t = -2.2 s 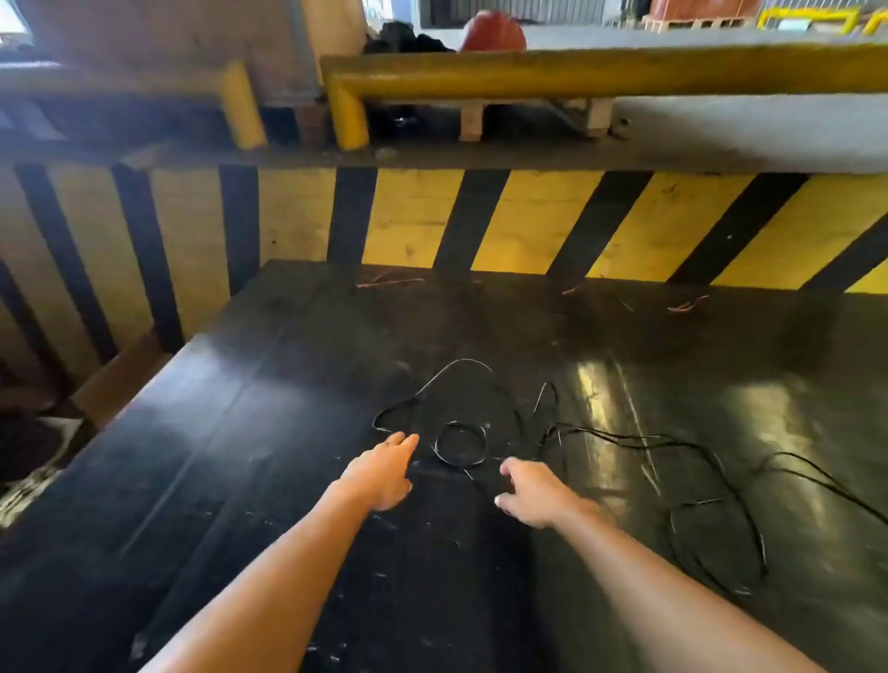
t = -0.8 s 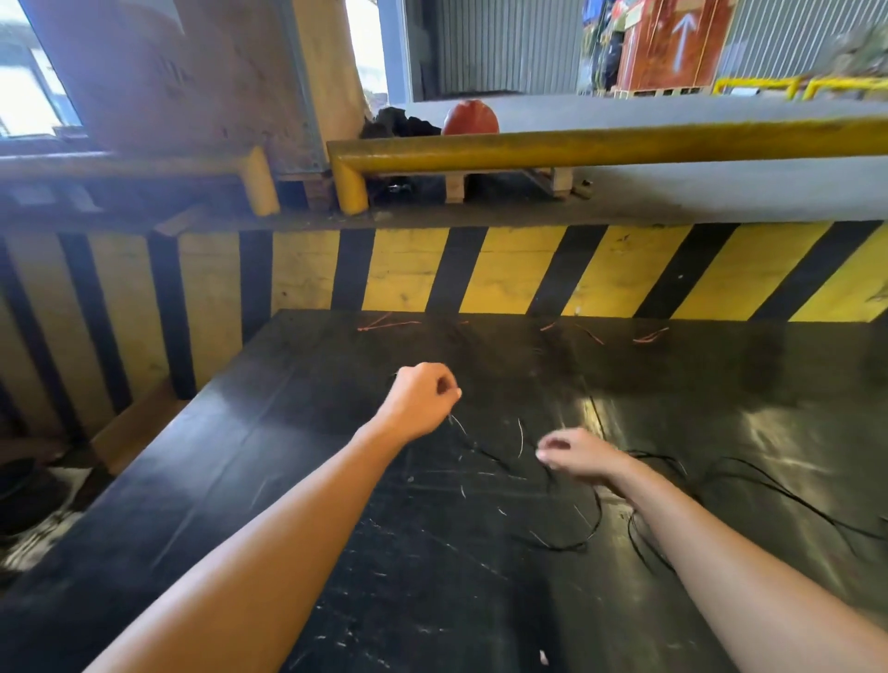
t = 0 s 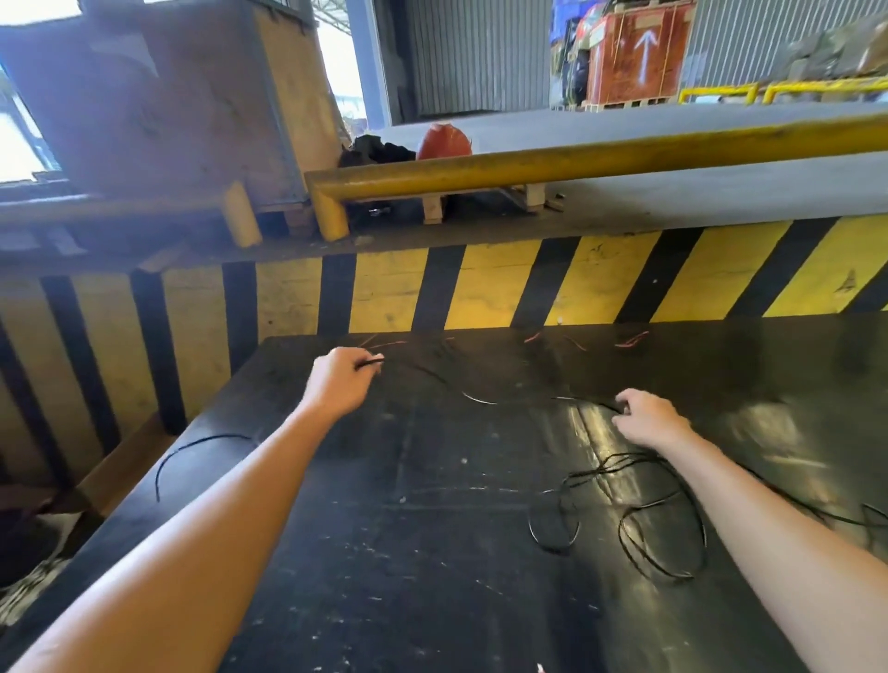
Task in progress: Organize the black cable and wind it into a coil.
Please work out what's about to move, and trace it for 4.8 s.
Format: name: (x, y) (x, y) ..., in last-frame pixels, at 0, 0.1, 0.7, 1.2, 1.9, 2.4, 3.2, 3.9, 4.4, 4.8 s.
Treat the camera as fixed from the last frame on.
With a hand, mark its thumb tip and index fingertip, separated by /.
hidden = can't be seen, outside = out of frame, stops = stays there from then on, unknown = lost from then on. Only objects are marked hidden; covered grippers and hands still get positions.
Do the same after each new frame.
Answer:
black cable: (610, 469) (600, 474) (540, 324) (500, 258) (513, 324) (483, 255) (460, 263) (519, 244) (452, 361) (486, 219)
left hand: (375, 366)/(380, 377) (418, 351)/(421, 366) (354, 290)/(360, 309) (508, 266)/(485, 315) (474, 263)/(469, 271) (517, 82)/(556, 97) (444, 138)/(503, 131) (532, 115)/(600, 106) (485, 314)/(513, 331) (477, 92)/(549, 85)
right hand: (610, 417)/(613, 405) (534, 419)/(547, 368) (620, 336)/(613, 348) (575, 251)/(561, 281) (600, 311)/(606, 339) (481, 370)/(481, 360) (475, 407)/(499, 423) (493, 337)/(483, 348) (570, 244)/(599, 259) (491, 367)/(516, 408)

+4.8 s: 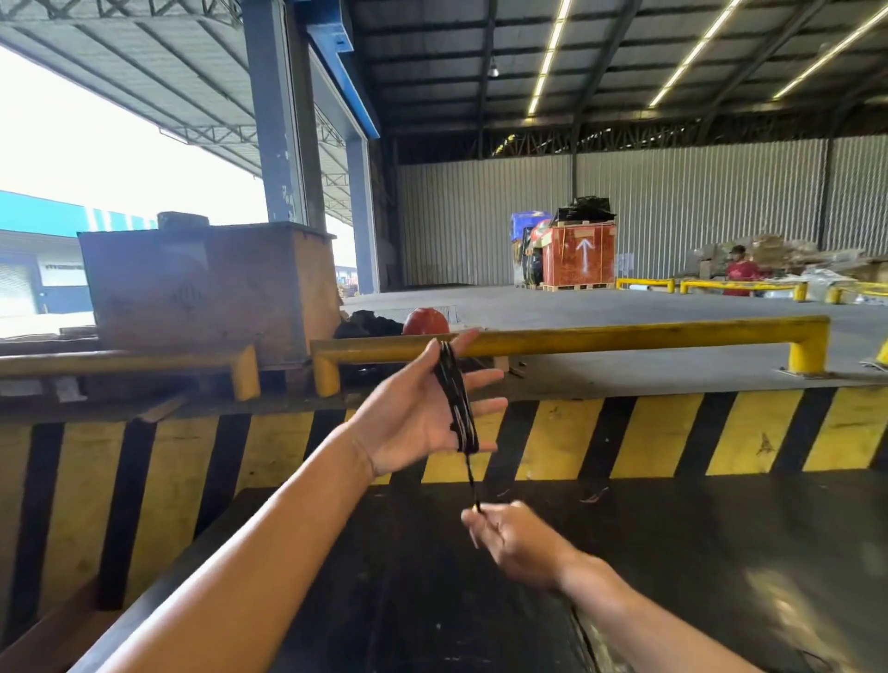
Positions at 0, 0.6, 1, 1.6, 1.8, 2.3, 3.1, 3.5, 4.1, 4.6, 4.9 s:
black cable: (458, 398) (360, 414) (352, 435) (431, 405) (407, 434) (462, 420) (451, 471) (396, 415) (453, 409) (440, 521) (464, 434)
left hand: (451, 350)/(488, 343) (338, 371)/(355, 364) (344, 388)/(356, 381) (409, 363)/(443, 353) (398, 387)/(421, 380) (446, 370)/(486, 366) (459, 417)/(501, 430) (408, 378)/(420, 383) (442, 363)/(482, 359) (472, 467)/(486, 495) (461, 379)/(513, 384)
right hand: (461, 510)/(480, 545) (478, 497)/(482, 504) (460, 502)/(457, 505) (451, 516)/(456, 546) (463, 488)/(470, 509) (474, 463)/(471, 485) (510, 436)/(519, 460) (454, 507)/(474, 531) (460, 510)/(469, 543) (495, 442)/(501, 445) (491, 469)/(489, 497)

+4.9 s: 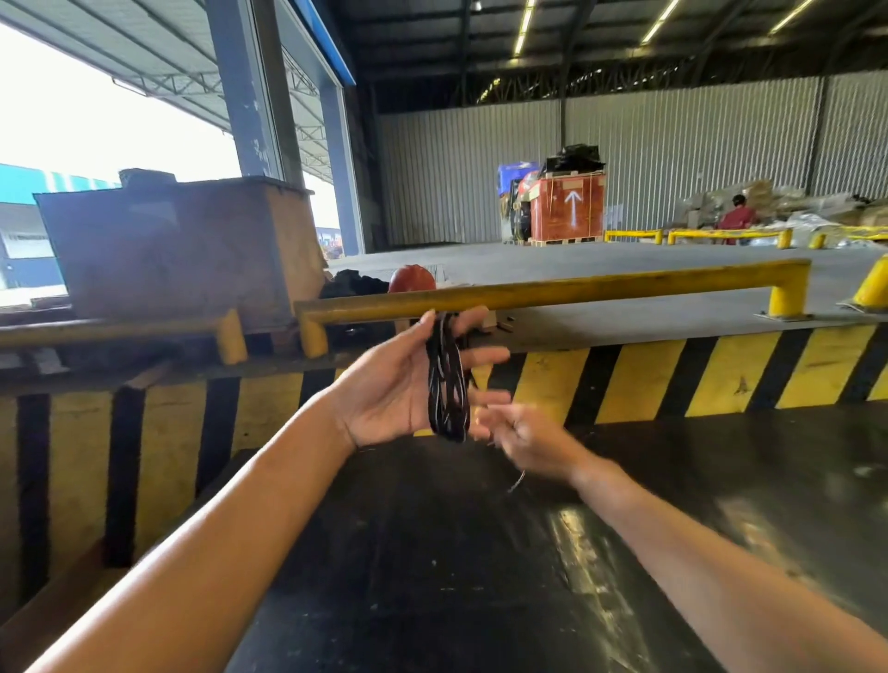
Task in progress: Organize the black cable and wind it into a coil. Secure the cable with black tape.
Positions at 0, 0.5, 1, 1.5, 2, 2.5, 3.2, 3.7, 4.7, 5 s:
black cable: (447, 379) (438, 455) (461, 454) (452, 446) (451, 459) (457, 619) outside (514, 612) (523, 544) (531, 552)
black tape strip with pale backing: hidden hidden hidden hidden hidden outside outside (588, 551) (630, 521) (634, 525)
left hand: (441, 323)/(494, 326) (468, 406)/(482, 435) (478, 392)/(500, 452) (458, 366)/(455, 421) (453, 384)/(450, 431) (485, 554)/(479, 576) outside (538, 557)/(544, 550) (571, 491)/(564, 502) (586, 494)/(578, 523)
right hand: (475, 412)/(475, 438) (459, 444)/(462, 459) (494, 395)/(486, 416) (482, 408)/(468, 412) (470, 431)/(455, 437) (478, 610)/(473, 613) outside (539, 530)/(534, 523) (573, 501)/(560, 466) (568, 507)/(552, 436)

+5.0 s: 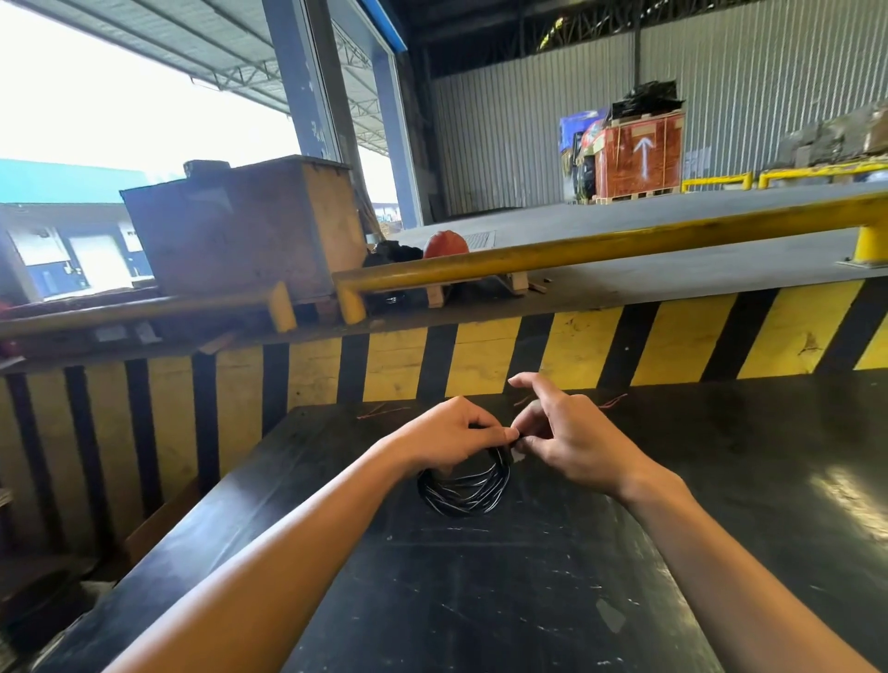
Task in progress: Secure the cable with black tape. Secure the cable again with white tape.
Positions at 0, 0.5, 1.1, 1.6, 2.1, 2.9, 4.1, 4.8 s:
black cable: (465, 479) (473, 468) (475, 456) (485, 452) (495, 454) (493, 451) (493, 520) outside
black tape strip with pale backing: (518, 445) (520, 441) (518, 421) (548, 386) (530, 394) (513, 413) (518, 501) outside
left hand: (522, 430)/(513, 456) (519, 418)/(517, 440) (510, 401)/(515, 421) (501, 394)/(506, 416) (512, 390)/(502, 409) (503, 389)/(504, 401) (479, 520)/(479, 502) outside/(411, 615)
right hand: (512, 443)/(501, 379) (515, 432)/(517, 377) (524, 413)/(514, 424) (568, 381)/(555, 380) (524, 402)/(525, 394) (493, 458)/(506, 398) (530, 486)/(527, 496) outside

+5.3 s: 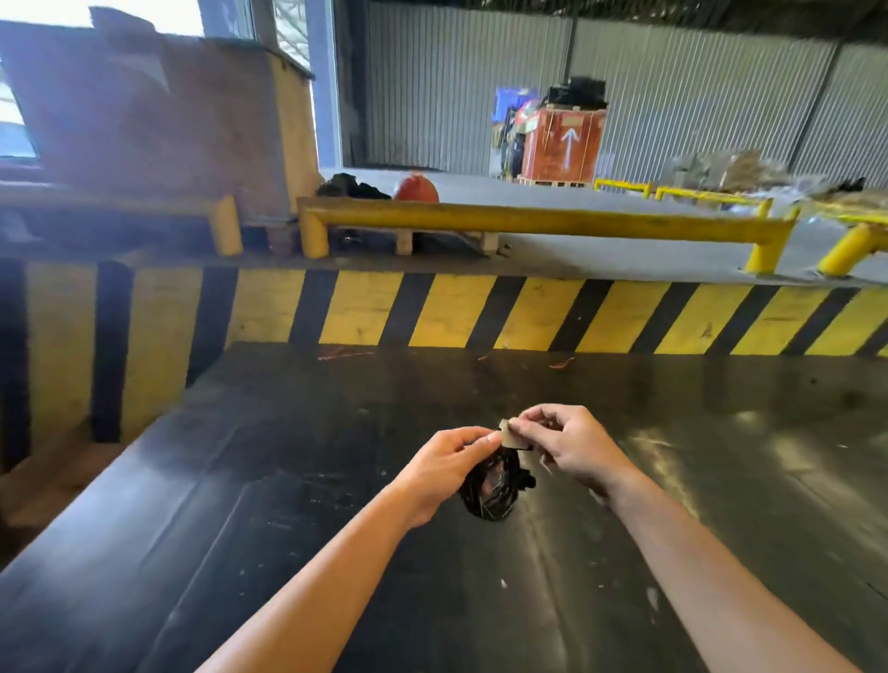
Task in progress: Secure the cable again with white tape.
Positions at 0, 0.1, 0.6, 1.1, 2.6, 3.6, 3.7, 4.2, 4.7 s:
black cable: (491, 483) (489, 459) (468, 395) (467, 377) (492, 319) (520, 344) (522, 341) (505, 363) (507, 379)
black tape strip with pale backing: (526, 480) (525, 454) (510, 393) (510, 382) (526, 353) (545, 383) (547, 384) (503, 406) (483, 419)
white tape strip with black tail: (513, 436) (511, 413) (482, 354) (499, 327) (553, 292) (524, 314) (522, 315) (522, 328) (529, 339)
left hand: (499, 436)/(514, 447) (496, 408)/(512, 421) (467, 336)/(481, 361) (471, 322)/(477, 346) (481, 313)/(479, 302) (517, 333)/(520, 308) (516, 332)/(522, 308) (505, 349)/(492, 283) (507, 359)/(514, 286)
right hand: (510, 423)/(510, 433) (507, 400)/(505, 409) (478, 346)/(473, 348) (506, 322)/(494, 325) (551, 298)/(545, 292) (527, 322)/(523, 308) (522, 323)/(521, 310) (528, 332)/(526, 327) (529, 330)/(526, 338)

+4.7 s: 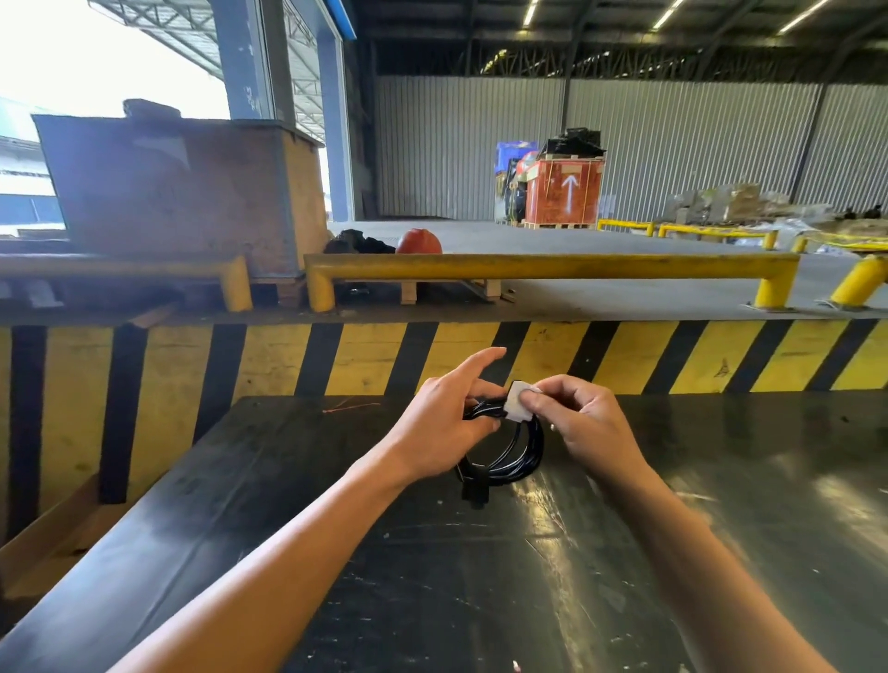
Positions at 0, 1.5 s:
black cable: (499, 444) (474, 638)
white tape strip with black tail: (520, 401) (503, 638)
left hand: (499, 422)/(502, 345) (468, 649)/(455, 610)
right hand: (519, 391)/(517, 399) (499, 632)/(509, 627)

